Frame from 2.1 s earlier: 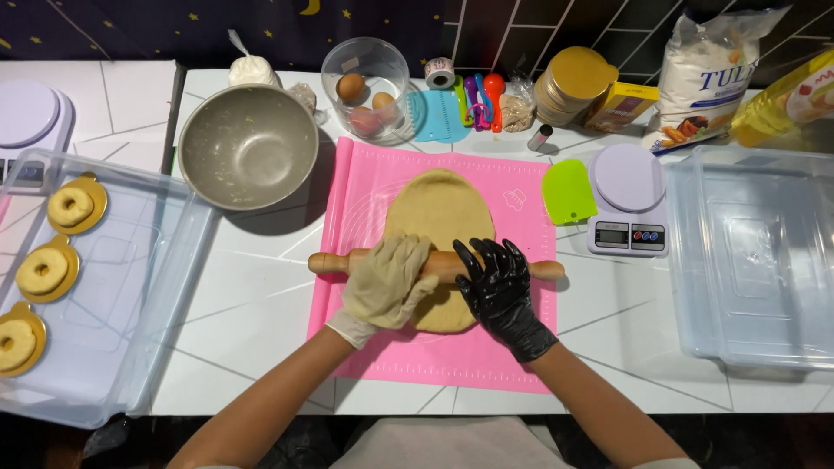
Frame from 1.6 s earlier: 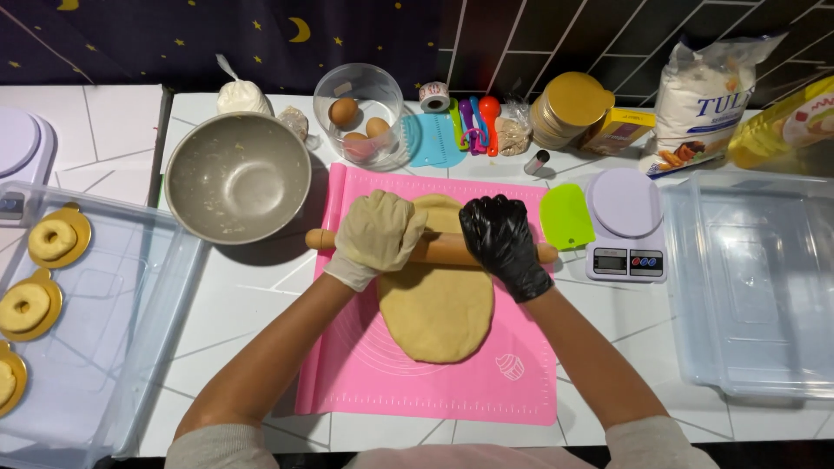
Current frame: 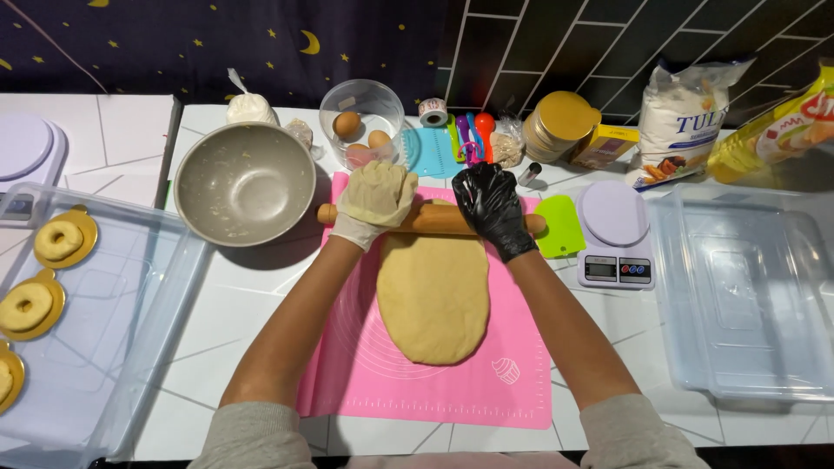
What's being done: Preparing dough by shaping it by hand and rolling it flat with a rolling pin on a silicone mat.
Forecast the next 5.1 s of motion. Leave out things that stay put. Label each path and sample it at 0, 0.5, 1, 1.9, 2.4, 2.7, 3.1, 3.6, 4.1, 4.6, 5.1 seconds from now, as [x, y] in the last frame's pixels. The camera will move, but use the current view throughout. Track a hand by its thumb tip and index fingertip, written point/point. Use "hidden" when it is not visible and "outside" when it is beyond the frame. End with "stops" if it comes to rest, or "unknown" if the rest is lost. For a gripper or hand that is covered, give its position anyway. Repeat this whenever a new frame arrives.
wooden rolling pin: [431, 219] [433, 249] [432, 204] [433, 218] [433, 202] [434, 230] [434, 258] [430, 296] [422, 330] [423, 322] [431, 248]
left hand: [411, 181]/[398, 184] [415, 242]/[406, 232] [410, 169]/[392, 182] [416, 202]/[398, 209] [409, 178]/[391, 190] [413, 235]/[408, 204] [404, 206]/[388, 203] [411, 282]/[394, 242] [409, 338]/[396, 302] [390, 330]/[396, 300] [420, 214]/[401, 219]
right hand: [455, 188]/[462, 179] [457, 249]/[455, 228] [457, 176]/[463, 179] [463, 200]/[467, 199] [457, 173]/[469, 188] [464, 231]/[466, 209] [472, 212]/[485, 213] [461, 280]/[466, 271] [456, 351]/[453, 321] [460, 339]/[466, 304] [459, 221]/[459, 210]

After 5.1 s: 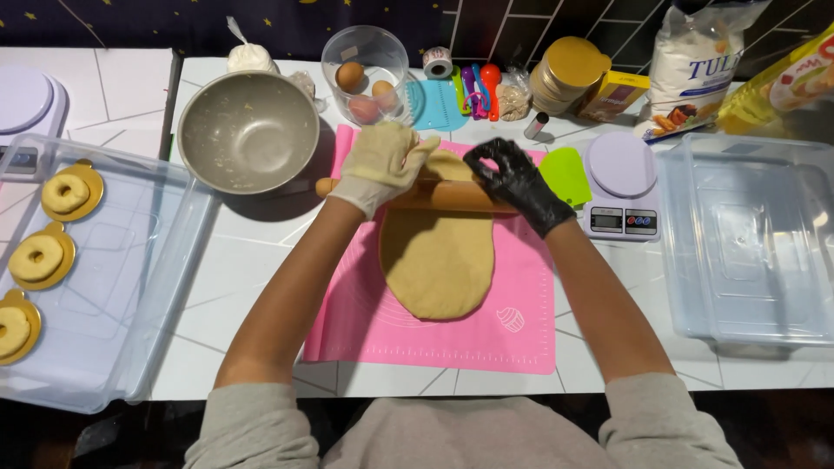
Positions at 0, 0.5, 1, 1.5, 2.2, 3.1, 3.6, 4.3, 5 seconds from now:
wooden rolling pin: [435, 195] [435, 197] [435, 228] [438, 265] [437, 201] [436, 214] [440, 178] [439, 168] [440, 151]
left hand: [423, 159]/[404, 164] [434, 147]/[432, 120] [435, 201]/[425, 154] [433, 289]/[430, 242] [428, 167]/[424, 132] [414, 212]/[405, 210] [420, 174]/[411, 149] [416, 150]/[403, 157] [405, 140]/[397, 139]
right hand: [463, 168]/[464, 156] [440, 144]/[450, 137] [442, 199]/[455, 159] [444, 282]/[452, 246] [455, 173]/[452, 142] [463, 233]/[458, 212] [470, 185]/[467, 159] [470, 161]/[480, 157] [474, 142]/[482, 140]

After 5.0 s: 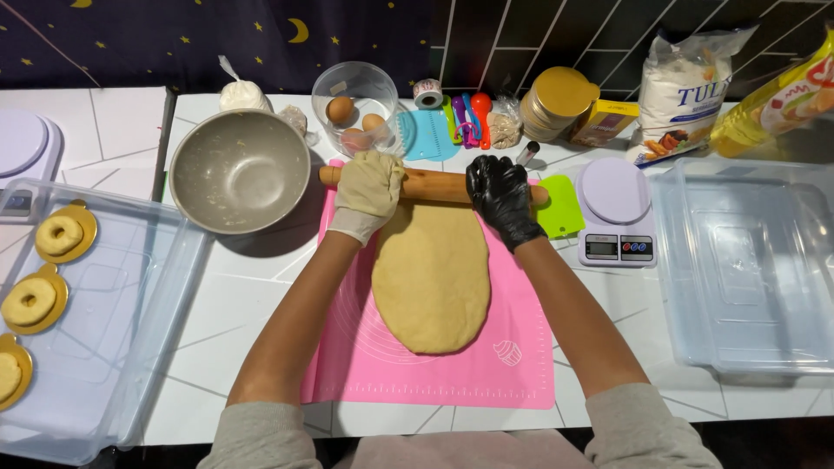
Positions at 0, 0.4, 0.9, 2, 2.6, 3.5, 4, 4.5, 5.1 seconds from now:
wooden rolling pin: [434, 186] [434, 181] [430, 226] [431, 298] [432, 305] [431, 365] [434, 283] [431, 247] [428, 261]
left hand: [399, 177]/[391, 175] [395, 164]/[385, 168] [398, 234]/[385, 214] [407, 309]/[403, 276] [419, 245]/[413, 211] [437, 376]/[415, 314] [409, 315]/[410, 283] [417, 196]/[398, 204] [420, 212]/[407, 178]
right hand: [467, 178]/[475, 175] [469, 158]/[478, 169] [471, 241]/[475, 212] [455, 311]/[454, 280] [441, 247]/[460, 248] [439, 357]/[439, 322] [446, 307]/[446, 263] [440, 211]/[443, 192] [440, 200]/[463, 201]

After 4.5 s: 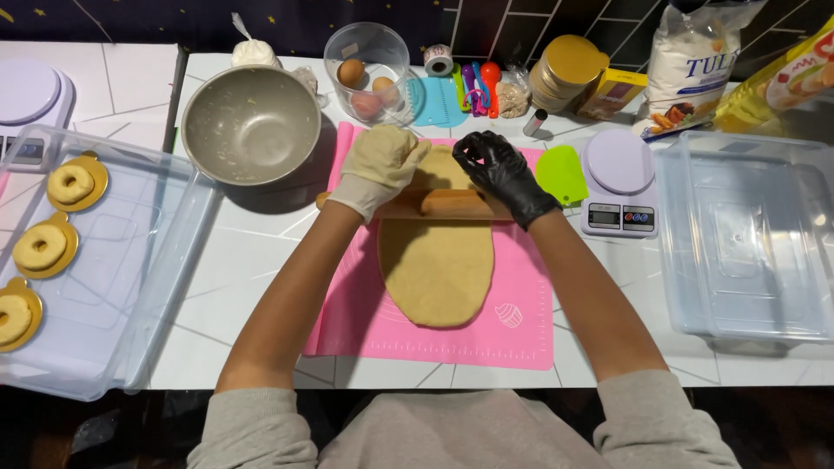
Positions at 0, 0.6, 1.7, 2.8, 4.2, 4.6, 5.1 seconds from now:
wooden rolling pin: [437, 205] [433, 220] [440, 292] [438, 269] [436, 310] [436, 283] [440, 328]
left hand: [425, 152]/[405, 161] [426, 171]/[414, 138] [432, 301]/[432, 271] [355, 214]/[344, 234] [348, 264]/[320, 225] [356, 227]/[317, 194] [358, 300]/[328, 253]
right hand: [447, 169]/[450, 151] [447, 159]/[468, 162] [450, 304]/[456, 267] [527, 238]/[527, 236] [540, 279]/[533, 267] [531, 243]/[535, 235] [531, 293]/[534, 295]

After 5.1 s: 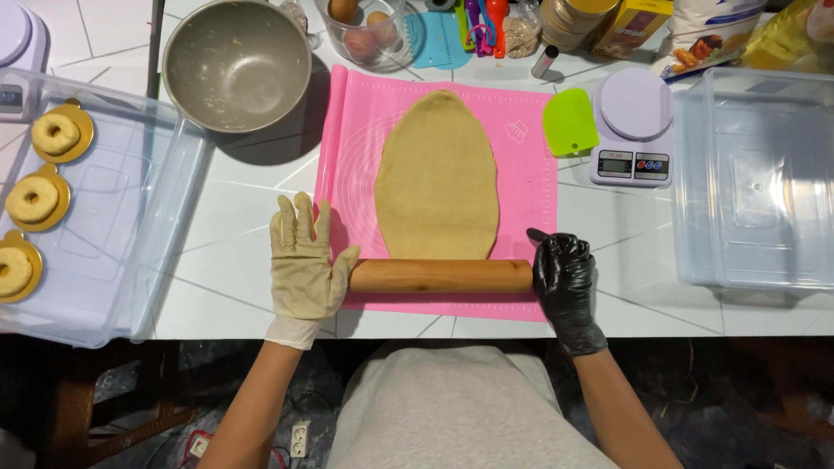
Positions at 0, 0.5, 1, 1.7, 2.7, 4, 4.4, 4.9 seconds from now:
wooden rolling pin: [442, 276] [437, 220] [438, 246] [438, 180] [438, 184] [437, 121] [436, 127] [440, 138]
left hand: [357, 248]/[325, 200] [329, 153]/[325, 144] [348, 204]/[336, 220] [350, 128]/[344, 135] [371, 156]/[354, 164] [369, 59]/[356, 81] [378, 75]/[359, 102] [386, 124]/[379, 124]
right hand: [536, 241]/[540, 242] [552, 170]/[538, 176] [531, 218]/[533, 224] [521, 145]/[527, 135] [503, 175]/[505, 151] [494, 92]/[506, 78] [488, 109]/[499, 104] [497, 126]/[496, 110]

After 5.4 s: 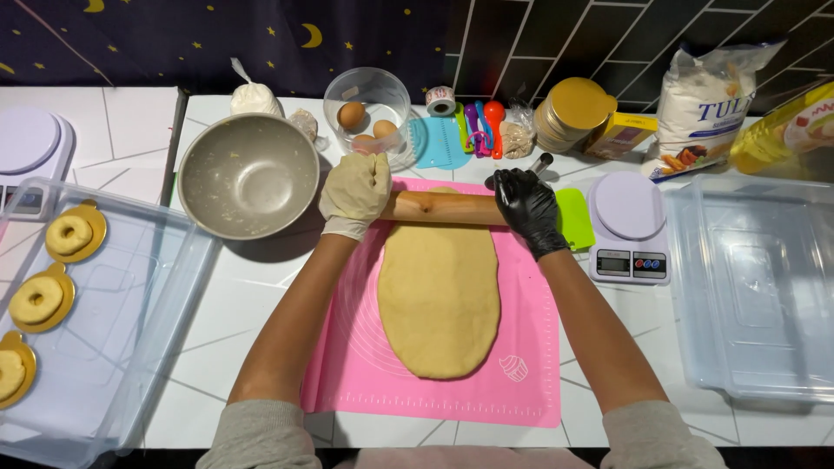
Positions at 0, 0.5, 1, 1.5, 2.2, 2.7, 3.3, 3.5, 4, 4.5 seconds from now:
wooden rolling pin: [442, 208] [442, 281] [443, 311] [440, 361] [443, 313] [444, 370] [444, 269] [442, 256] [443, 300] [445, 243]
left hand: [382, 161]/[371, 181] [358, 242]/[354, 238] [393, 298]/[375, 245] [395, 369]/[375, 316] [397, 303]/[379, 253] [402, 391]/[384, 348] [392, 251]/[381, 239] [396, 220]/[382, 213] [404, 310]/[389, 277] [407, 203]/[390, 191]
right hand: [495, 179]/[503, 190] [527, 244]/[519, 238] [508, 281]/[503, 270] [500, 354]/[504, 329] [493, 297]/[503, 273] [492, 379]/[504, 347] [495, 250]/[500, 233] [497, 222]/[501, 211] [489, 310]/[497, 277] [506, 211]/[509, 210]

